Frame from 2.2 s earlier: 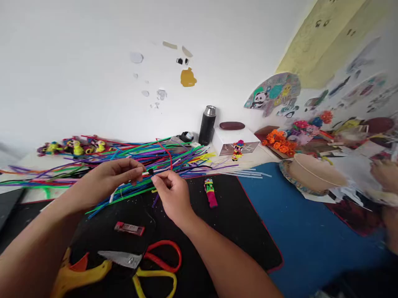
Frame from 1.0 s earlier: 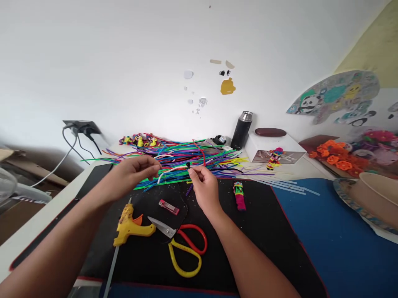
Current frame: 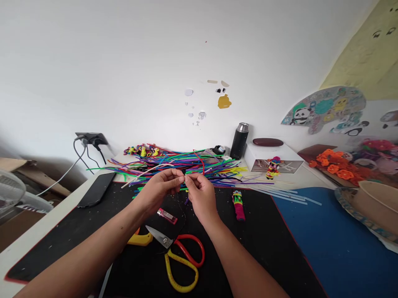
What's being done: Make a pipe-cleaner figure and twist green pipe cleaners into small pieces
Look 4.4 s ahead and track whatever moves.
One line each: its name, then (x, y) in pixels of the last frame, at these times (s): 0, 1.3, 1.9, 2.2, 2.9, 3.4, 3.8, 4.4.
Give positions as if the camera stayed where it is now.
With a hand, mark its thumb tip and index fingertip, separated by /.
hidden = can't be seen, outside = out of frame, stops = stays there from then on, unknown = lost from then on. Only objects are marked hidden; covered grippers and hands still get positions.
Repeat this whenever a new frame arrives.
small black pipe-cleaner piece: (184, 172) (183, 173) (182, 173) (181, 173) (175, 172) (180, 179) stops
left hand: (188, 179)/(183, 177) (185, 177)/(179, 178) (187, 177)/(180, 178) (186, 177)/(179, 179) (181, 176)/(174, 177) (188, 183)/(180, 184) stops

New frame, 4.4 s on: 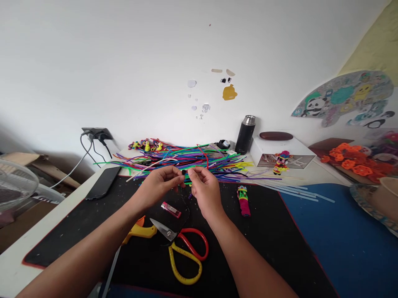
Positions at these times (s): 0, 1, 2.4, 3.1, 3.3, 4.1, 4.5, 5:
small black pipe-cleaner piece: (184, 172) (101, 164) hidden hidden hidden hidden hidden hidden
yellow hot glue gun: (137, 231) (121, 227) (225, 181) (219, 178) (218, 179) (231, 178) (239, 178) (234, 176)
left hand: (190, 177)/(183, 181) (110, 169)/(105, 173) (233, 170)/(226, 170) (251, 205)/(251, 206) (242, 194)/(240, 195) (218, 161)/(213, 166) (224, 177)/(221, 181) (220, 174)/(216, 178)
right hand: (189, 167)/(188, 173) (131, 244)/(140, 229) (212, 194)/(204, 204) (204, 193)/(195, 207) (203, 194)/(195, 208) (224, 187)/(216, 199) (231, 185)/(227, 197) (234, 185)/(223, 196)

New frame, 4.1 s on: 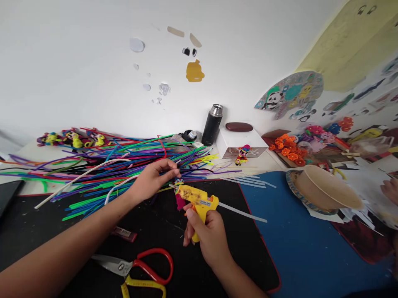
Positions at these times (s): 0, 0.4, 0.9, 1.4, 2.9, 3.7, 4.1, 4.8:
yellow hot glue gun: (198, 201) (209, 195) (204, 195) (206, 194) (208, 197) (212, 196) (208, 196) (207, 192)
magenta and green pipe-cleaner figure: (180, 199) (180, 199) (180, 199) (180, 199) (182, 197) (176, 188) (180, 189) (182, 189)
left hand: (183, 169)/(177, 172) (191, 184)/(187, 186) (186, 182)/(181, 184) (175, 170)/(172, 174) (182, 188)/(182, 190) (185, 212)/(189, 216) (186, 220)/(191, 224) (189, 217)/(189, 223)
right hand: (190, 207)/(182, 213) (198, 198)/(194, 206) (201, 199)/(189, 207) (198, 195)/(193, 205) (202, 197)/(195, 205) (207, 196)/(199, 203) (202, 196)/(195, 204) (204, 192)/(196, 201)

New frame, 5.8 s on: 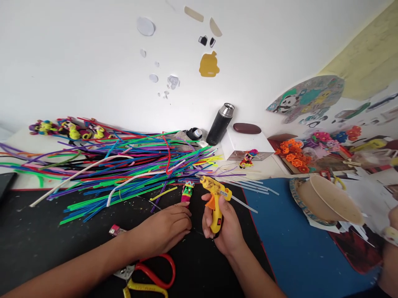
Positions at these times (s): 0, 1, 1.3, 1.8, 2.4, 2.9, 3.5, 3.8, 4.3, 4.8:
yellow hot glue gun: (215, 194) (240, 211) (226, 215) (222, 212) (234, 194) (243, 180) (244, 180) (229, 192) (213, 210) (211, 210)
left hand: (188, 230)/(193, 234) (176, 245)/(179, 251) (182, 251)/(184, 259) (183, 251)/(184, 257) (182, 248)/(183, 252) (182, 248)/(181, 254) (182, 250)/(180, 256) (182, 246)/(179, 253) (182, 203)/(175, 208) (181, 214)/(184, 215)
right hand: (221, 194)/(203, 199) (241, 216)/(221, 216) (220, 219)/(209, 218) (222, 217)/(205, 217) (239, 195)/(221, 199) (249, 182)/(231, 188) (246, 182)/(225, 177) (225, 193)/(211, 195) (205, 214)/(203, 235) (203, 210)/(201, 229)

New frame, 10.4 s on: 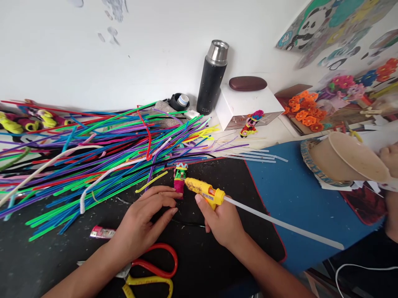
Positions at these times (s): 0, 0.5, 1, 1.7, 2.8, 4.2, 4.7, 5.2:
right hand: (196, 194)/(206, 219) (195, 194)/(206, 218) (196, 196)/(204, 219) (199, 198)/(196, 211) (199, 194)/(203, 219) stops

